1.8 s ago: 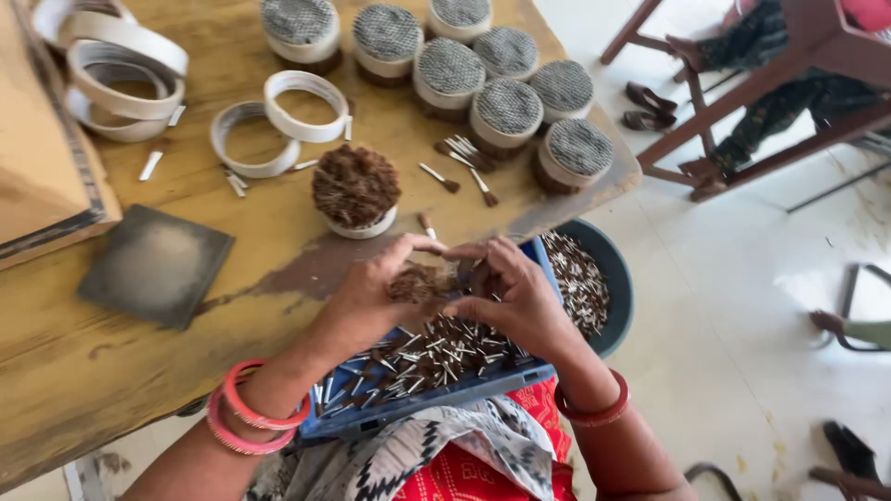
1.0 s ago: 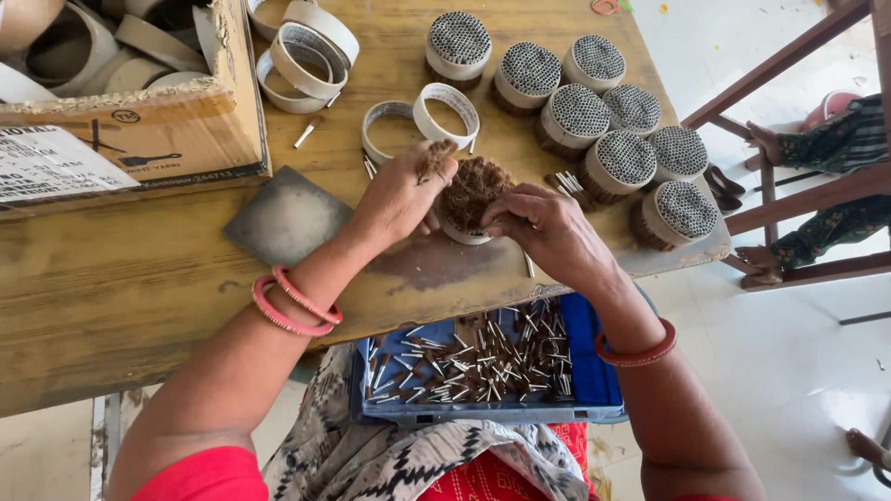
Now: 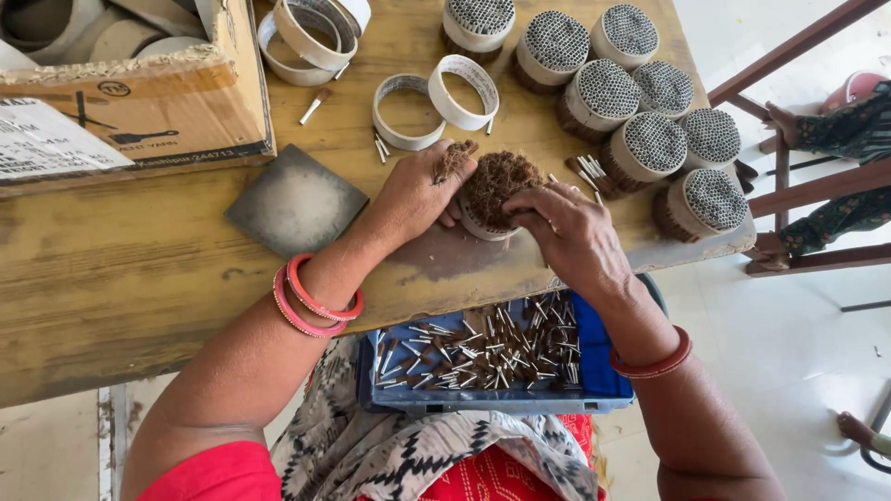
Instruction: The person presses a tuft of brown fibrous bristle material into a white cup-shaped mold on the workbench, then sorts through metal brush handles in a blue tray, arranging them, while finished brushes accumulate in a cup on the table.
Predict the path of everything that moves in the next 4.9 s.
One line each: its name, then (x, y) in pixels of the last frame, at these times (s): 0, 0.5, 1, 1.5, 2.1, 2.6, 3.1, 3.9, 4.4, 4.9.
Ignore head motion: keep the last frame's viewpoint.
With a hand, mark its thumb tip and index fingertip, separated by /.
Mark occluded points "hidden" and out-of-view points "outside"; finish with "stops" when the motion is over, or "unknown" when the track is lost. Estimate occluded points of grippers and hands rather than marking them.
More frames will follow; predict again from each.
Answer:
brown brush bundle in a white ring: (498, 195) (485, 195) (496, 192) (507, 190) (508, 191) (507, 191) (514, 193) (499, 193) (514, 182) (506, 196)
handful of brown bristle brushes: (452, 160) (425, 145) (443, 184) hidden hidden hidden hidden hidden hidden hidden
left hand: (474, 163)/(468, 169) (453, 143)/(455, 133) (465, 177)/(449, 81) (496, 199)/(482, 116) (512, 263)/(506, 122) (505, 254)/(523, 121) (518, 249)/(530, 122) (530, 233)/(499, 95) (520, 242)/(493, 96) (519, 249)/(485, 101)
right hand: (515, 219)/(511, 202) (474, 254)/(494, 145) (427, 210)/(430, 162) (588, 217)/(576, 212) (590, 229)/(576, 220) (520, 238)/(498, 212) (514, 249)/(497, 224) (482, 277)/(504, 156) (616, 173)/(562, 129) (505, 231)/(540, 125)

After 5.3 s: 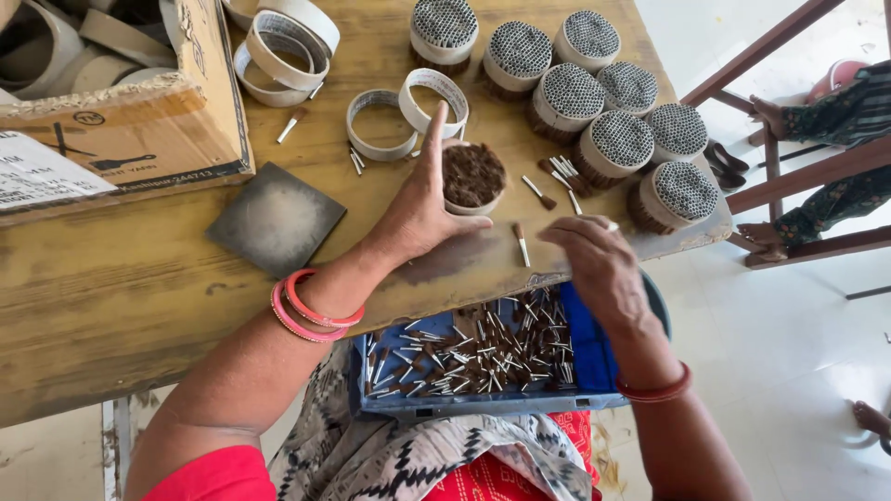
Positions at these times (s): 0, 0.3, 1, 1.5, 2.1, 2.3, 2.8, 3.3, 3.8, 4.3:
brown brush bundle in a white ring: (472, 180) (469, 199) (478, 193) (473, 207) (473, 207) (473, 207) (475, 200) (477, 193) (479, 187) (477, 182)
small brush with metal handle: (521, 244) (521, 244) (521, 244) (521, 244) (521, 244) hidden hidden hidden (525, 206) (541, 209)
left hand: (495, 236)/(445, 103) (496, 249)/(448, 107) (501, 246)/(469, 108) (464, 229)/(451, 105) (352, 364)/(301, 301) (409, 313)/(370, 251) (539, 224)/(522, 217) (530, 207)/(516, 199) (471, 125)/(498, 146) (462, 117)/(497, 136)
right hand: (564, 238)/(547, 230) (771, 237)/(811, 211) (531, 207)/(536, 170) (390, 328)/(371, 304) (514, 295)/(519, 250) (525, 262)/(536, 222) (533, 241)/(541, 211) (534, 235)/(540, 213) (544, 225)/(539, 201) (578, 203)/(589, 175)

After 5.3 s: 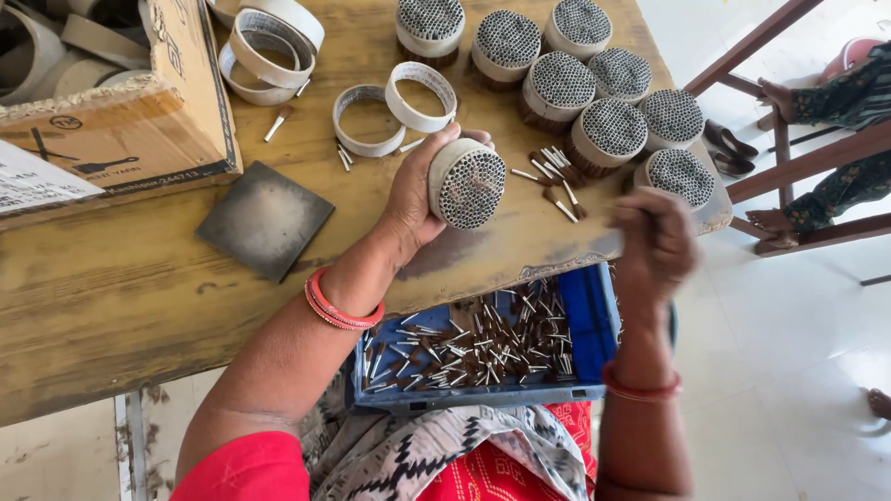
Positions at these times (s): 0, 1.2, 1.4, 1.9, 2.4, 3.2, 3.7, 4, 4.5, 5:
brown brush bundle in a white ring: (466, 184) (502, 195) (490, 197) (483, 205) (499, 187) (509, 184) (509, 184) (509, 184) (509, 184) (503, 188)
small bunch of metal-handled brushes: (555, 161) (555, 161) (555, 161) (555, 161) (556, 165) (575, 210) (590, 178) (505, 198) (507, 200) hidden
left hand: (451, 126)/(483, 140) (499, 252)/(497, 118) (488, 250)/(477, 119) (495, 244)/(481, 130) (501, 216)/(473, 119) (494, 187)/(485, 129) (500, 194)/(494, 143) (520, 228)/(524, 185) (497, 183)/(512, 180) (509, 239)/(501, 135)
right hand: (627, 205)/(632, 204) (572, 221)/(577, 213) (533, 218)/(534, 162) (463, 260)/(479, 161) (571, 182)/(575, 172) (604, 216)/(592, 199) (597, 203)/(598, 195) (528, 217)/(532, 203) (533, 199)/(531, 183) (547, 246)/(528, 239)

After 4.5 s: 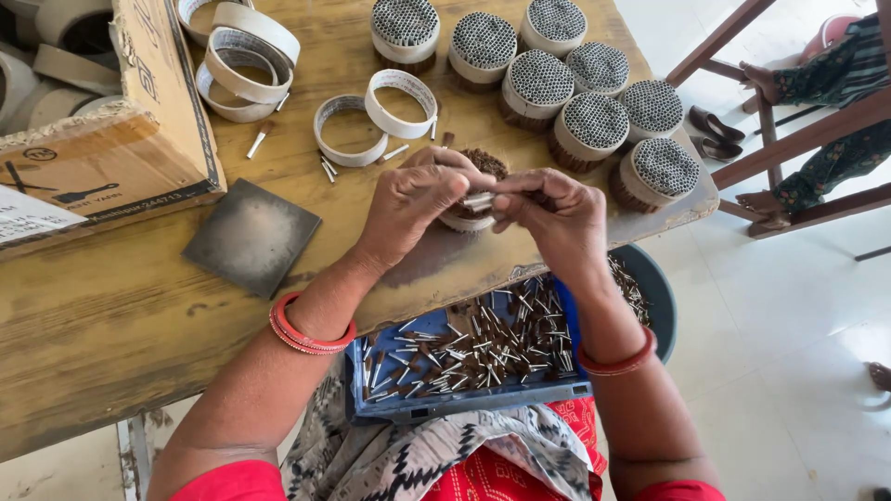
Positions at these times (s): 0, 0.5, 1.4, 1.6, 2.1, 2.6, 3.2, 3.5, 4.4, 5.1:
brown brush bundle in a white ring: (473, 188) (472, 190) (473, 198) (469, 193) (468, 188) (466, 194) (450, 189) (454, 189) (465, 196) (465, 200)
small brush with metal handle: hidden hidden hidden hidden (524, 226) (495, 214) hidden hidden hidden hidden
small brush with metal handle: hidden hidden hidden hidden hidden hidden hidden (532, 218) (497, 215) hidden
left hand: (465, 186)/(482, 181) (486, 240)/(470, 136) (496, 248)/(473, 127) (493, 236)/(453, 117) (490, 238)/(447, 115) (483, 244)/(460, 122) (486, 229)/(434, 113) (487, 232)/(437, 116) (482, 247)/(461, 125) (493, 247)/(451, 116)
right hand: (505, 199)/(502, 183) (524, 245)/(505, 238) (469, 235)/(470, 159) (470, 243)/(479, 154) (521, 234)/(525, 221) (493, 218)/(496, 204) (486, 222)/(500, 146) (553, 213)/(550, 204) (506, 218)/(499, 205) (460, 228)/(486, 144)

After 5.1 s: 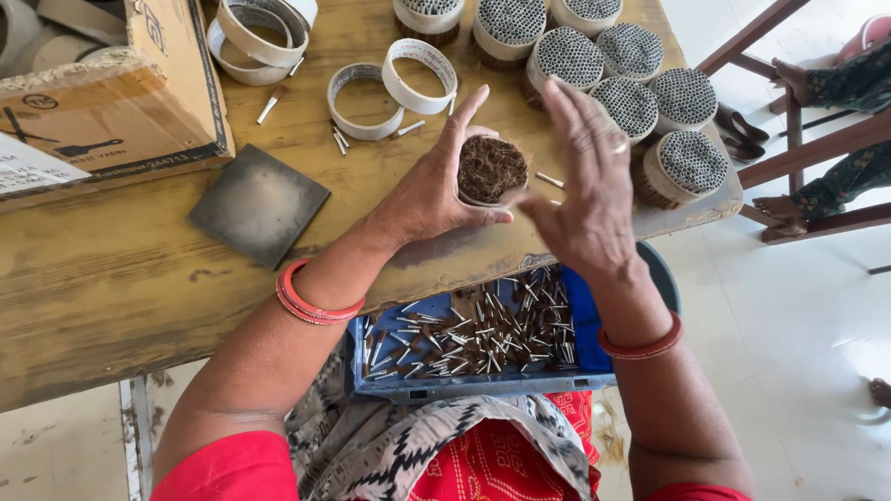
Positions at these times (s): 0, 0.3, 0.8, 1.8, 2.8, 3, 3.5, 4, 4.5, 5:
brown brush bundle in a white ring: (491, 173) (479, 188) (484, 168) (482, 179) (488, 175) (487, 175) (480, 190) (463, 190) stops
left hand: (512, 226)/(478, 84) (507, 228)/(476, 88) (507, 220)/(470, 84) (496, 236)/(481, 99) (469, 216)/(477, 133) (474, 212)/(471, 140) (458, 230)/(462, 145) (430, 231)/(450, 140) (433, 218)/(457, 139) (432, 230)/(461, 133)
right hand: (481, 204)/(515, 115) (465, 231)/(496, 119) (543, 215)/(547, 202) (509, 211)/(513, 198) (494, 218)/(511, 112) (491, 217)/(496, 120) (483, 238)/(501, 143) (460, 238)/(460, 147) (471, 231)/(473, 139) (467, 238)/(469, 142)

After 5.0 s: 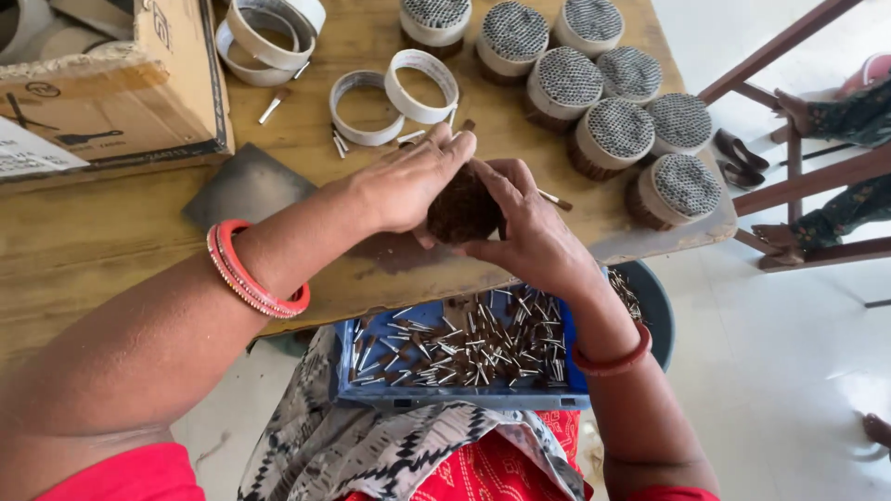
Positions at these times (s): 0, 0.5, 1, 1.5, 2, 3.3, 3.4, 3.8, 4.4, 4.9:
brown brush bundle in a white ring: (464, 206) (474, 194) (459, 215) (488, 203) (473, 208) (484, 202) (482, 204) (476, 204) (493, 214) (503, 214)
left hand: (428, 245)/(464, 150) (440, 236)/(444, 166) (435, 254)/(463, 173) (457, 238)/(450, 169) (445, 248)/(469, 165) (454, 241)/(446, 167) (455, 239)/(453, 168) (453, 254)/(466, 162) (477, 198)/(462, 213) (504, 235)/(481, 179)
right hand: (463, 257)/(471, 161) (493, 232)/(497, 164) (463, 267)/(471, 173) (494, 241)/(510, 166) (468, 255)/(480, 163) (496, 245)/(506, 173) (493, 246)/(507, 168) (498, 243)/(491, 168) (484, 259)/(523, 183) (507, 243)/(529, 185)

